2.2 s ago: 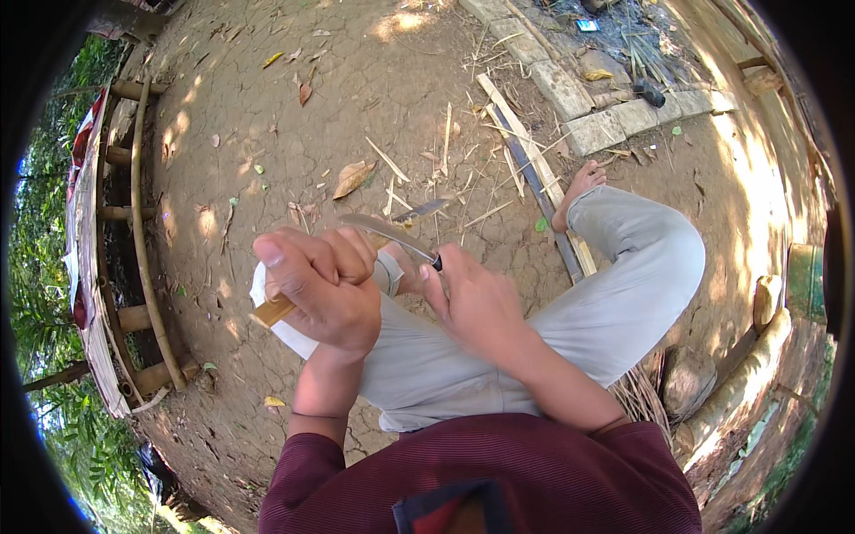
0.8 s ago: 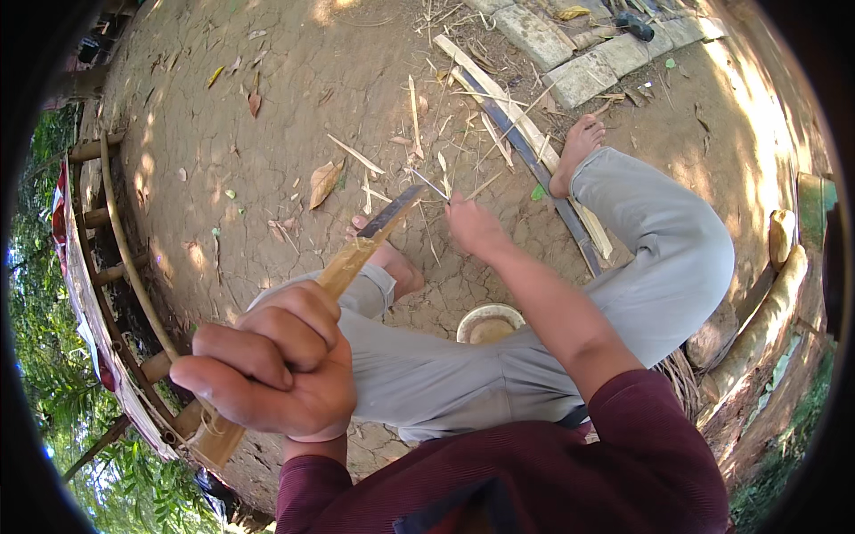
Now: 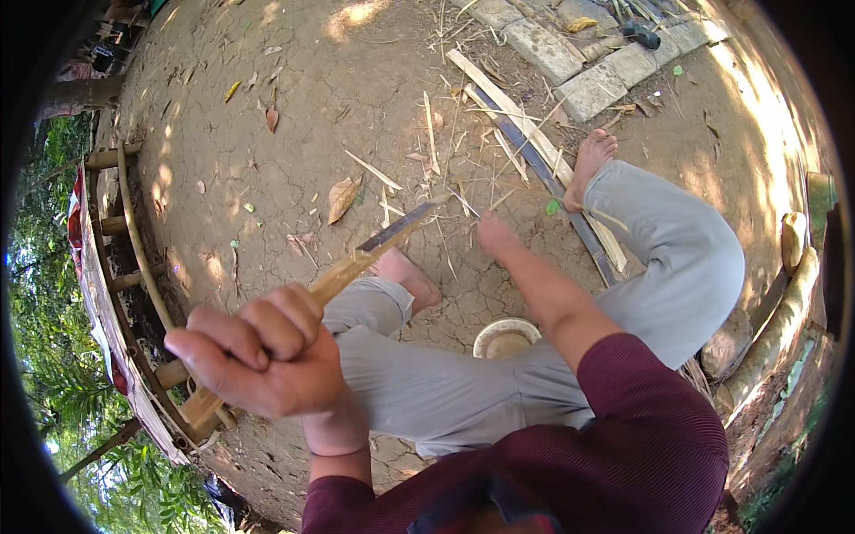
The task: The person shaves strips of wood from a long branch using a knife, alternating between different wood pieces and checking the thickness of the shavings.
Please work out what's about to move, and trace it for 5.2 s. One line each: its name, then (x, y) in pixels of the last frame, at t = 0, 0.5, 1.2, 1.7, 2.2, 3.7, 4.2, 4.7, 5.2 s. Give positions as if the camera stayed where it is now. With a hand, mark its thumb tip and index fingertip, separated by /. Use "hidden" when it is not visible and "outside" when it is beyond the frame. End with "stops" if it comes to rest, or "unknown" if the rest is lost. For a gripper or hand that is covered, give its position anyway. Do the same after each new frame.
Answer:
curved knife: (470, 208) (469, 209) (385, 258) (391, 247) (406, 249) (444, 161) (434, 151) (489, 159) (484, 244)
bamboo strip with dark patch: (358, 260) (309, 251) (342, 230) (380, 225) (392, 236) (391, 215) (320, 211) (290, 240) (346, 245)
left hand: (172, 348)/(245, 363) (139, 352)/(191, 349) (212, 322)/(280, 314) (278, 352)/(343, 347) (323, 353)/(370, 347) (296, 348)/(360, 340) (189, 280)/(238, 285) (210, 278)/(258, 266) (289, 361)/(350, 297)
right hand: (479, 225)/(485, 226) (473, 223)/(483, 225) (417, 292)/(412, 261) (423, 288)/(427, 261) (433, 290)/(447, 273) (458, 177)/(467, 176) (438, 172)/(447, 170) (472, 212)/(490, 217) (524, 243)/(536, 227)

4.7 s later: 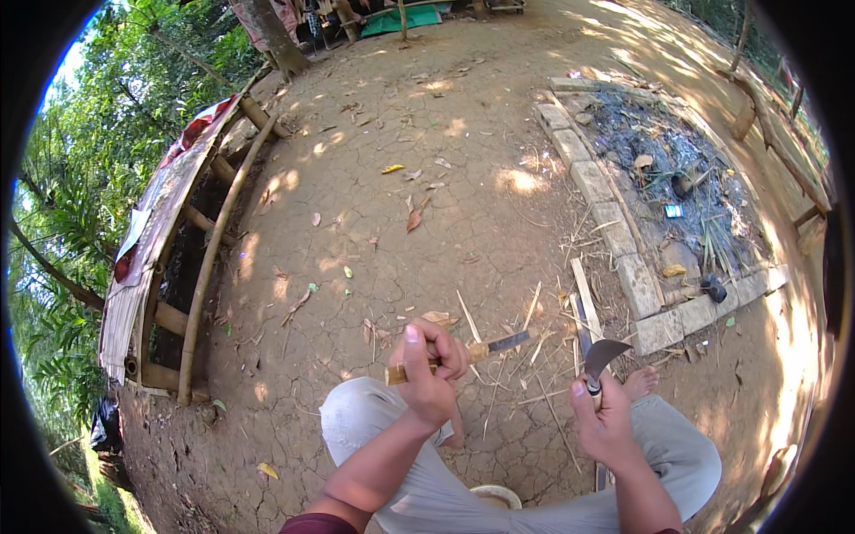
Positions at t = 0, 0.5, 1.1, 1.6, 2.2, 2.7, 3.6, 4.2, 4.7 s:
curved knife: (596, 363) (554, 415) (534, 393) (522, 397) (515, 409) (518, 415) (494, 429) (531, 409) (499, 436)
bamboo strip with dark patch: (482, 350) (525, 375) (523, 366) (520, 383) (513, 371) (519, 389) (531, 381) (523, 379) (525, 385)
left hand: (402, 330)/(439, 348) (454, 422)/(496, 405) (453, 393)/(507, 391) (441, 503)/(518, 421) (455, 428)/(484, 422) (492, 439)/(483, 431) (493, 446)/(487, 433) (480, 434)/(480, 420) (509, 466)/(486, 442)
right hand: (571, 391)/(576, 399) (581, 424)/(591, 417) (544, 430)/(549, 398) (528, 451)/(539, 394) (529, 456)/(531, 401) (525, 458)/(531, 400) (526, 479)/(515, 435) (541, 449)/(545, 396) (528, 469)/(513, 429)

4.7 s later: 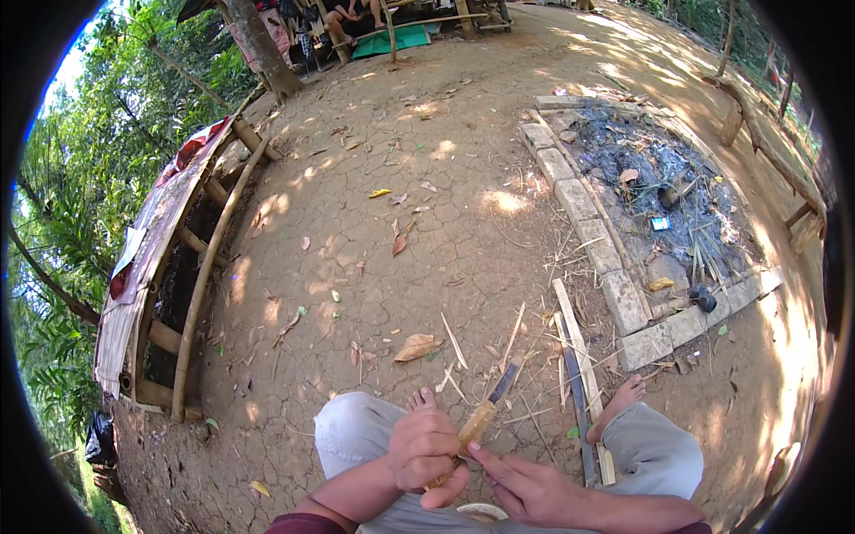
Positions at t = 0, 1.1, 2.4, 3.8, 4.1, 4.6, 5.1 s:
curved knife: (468, 455) (457, 440) (486, 430) (516, 415) (501, 428) (499, 399) (542, 338)
bamboo strip with dark patch: (486, 407) (482, 404) (471, 405) (478, 393) (475, 384) (472, 400) (518, 338)
left hand: (469, 485)/(448, 461) (435, 468)/(431, 439) (427, 456)/(422, 431) (426, 458)/(441, 445) (405, 422)/(416, 430) (342, 399)/(365, 412) (483, 362)/(487, 327)
right hand: (499, 488)/(479, 449) (498, 481)/(478, 433) (495, 452)/(504, 444) (510, 427)/(525, 431) (498, 441)/(509, 441) (480, 426)/(498, 415) (492, 383)/(519, 384)

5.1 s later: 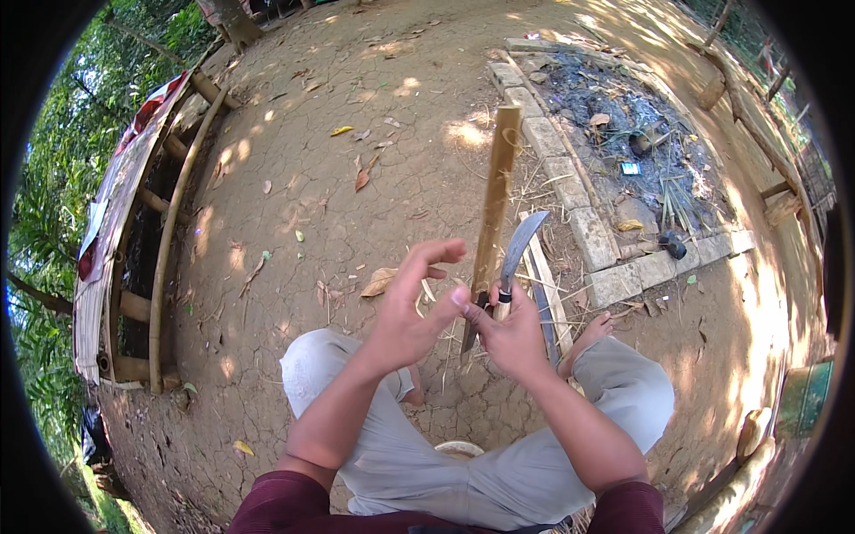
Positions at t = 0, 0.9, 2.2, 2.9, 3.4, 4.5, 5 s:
curved knife: (512, 260) (530, 303) (488, 266) (546, 232) (503, 257) (553, 211) (486, 285)
bamboo strip with dark patch: (486, 260) (392, 262) (458, 302) (448, 330) (457, 351) (461, 359) (445, 363)
left hand: (452, 278)/(454, 245) (425, 232)/(426, 254) (483, 280)/(489, 297) (473, 294)/(480, 309) (485, 321)/(484, 335) (489, 343)/(488, 360) (463, 338)/(466, 355)
right hand: (462, 307)/(490, 308) (513, 298)/(511, 305) (499, 276)/(524, 280) (560, 243)/(567, 272) (519, 265)/(540, 281) (570, 227)/(584, 254) (497, 297)/(524, 303)

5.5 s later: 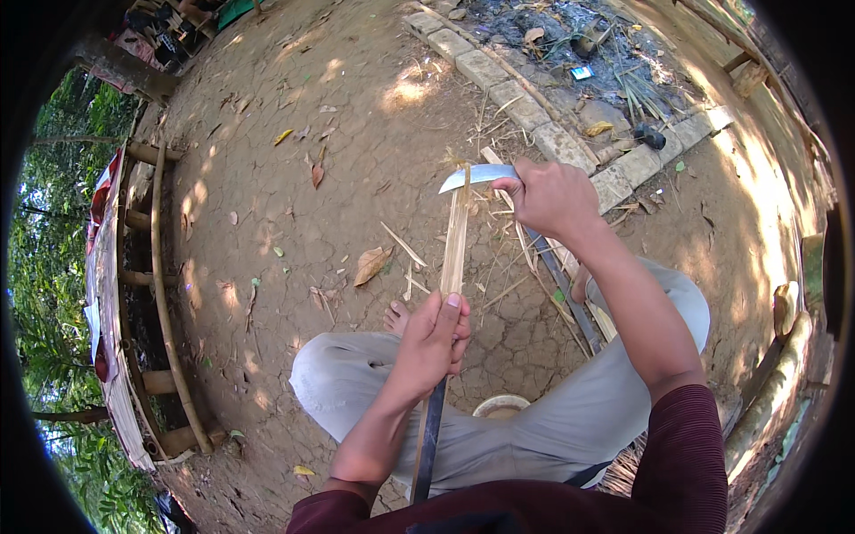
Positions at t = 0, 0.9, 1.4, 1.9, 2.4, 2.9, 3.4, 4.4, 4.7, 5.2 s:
curved knife: (486, 174) (539, 135) (597, 76) (560, 97) (422, 195) (430, 168) (430, 174) (384, 307) (409, 345) (451, 296)
bamboo strip with dark patch: (444, 334) (465, 323) (319, 169) hidden (360, 175) (359, 192) (338, 201) (416, 281) (431, 292) (445, 304)
left hand: (455, 299)/(464, 316) (479, 299)/(488, 317) (340, 81)/(360, 118) unknown
right hand: (502, 175)/(534, 187) (503, 163)/(515, 181) (573, 91)/(556, 129) (545, 126)/(541, 133) (442, 220)/(448, 169) (441, 192)/(445, 169) (440, 200)/(444, 179) (436, 360)/(428, 318) (447, 380)/(456, 363) (464, 330)/(480, 328)

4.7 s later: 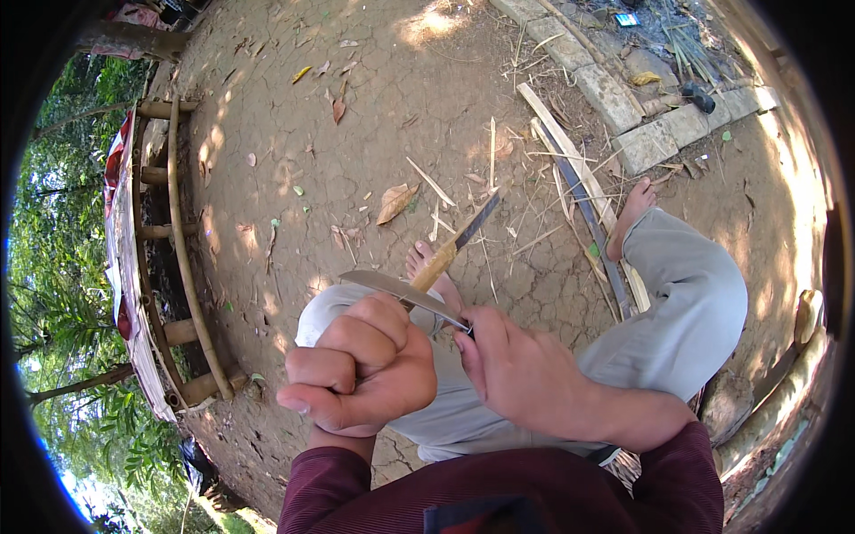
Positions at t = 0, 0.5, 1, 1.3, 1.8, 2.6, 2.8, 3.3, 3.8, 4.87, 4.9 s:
curved knife: (425, 300) (477, 242) (479, 243) (502, 209) (503, 198) (467, 250) (423, 279) (480, 240) (449, 267) (494, 194) (495, 193)
bamboo strip with dark patch: (449, 248) (466, 265) (458, 257) (480, 257) (433, 234) (441, 251) (439, 250) (463, 245) (437, 248) stops
left hand: (280, 396)/(346, 373) (308, 402)/(368, 382) (296, 418)/(367, 392) (319, 440)/(390, 402) (220, 342)/(287, 334) (266, 387)/(330, 376) (267, 401)/(336, 379) (306, 429)/(371, 406) (269, 416)/(343, 390) (242, 351)/(304, 352) (244, 352)/(306, 352)
right hand: (465, 343)/(476, 325) (489, 282)/(507, 281) (500, 262)/(515, 264) (511, 228)/(522, 233) (510, 212)/(516, 217) (469, 282)/(486, 282) (453, 305)/(472, 304) (487, 269)/(502, 271) (470, 290)/(488, 292) (511, 218)/(512, 220) (512, 217)/(513, 219)

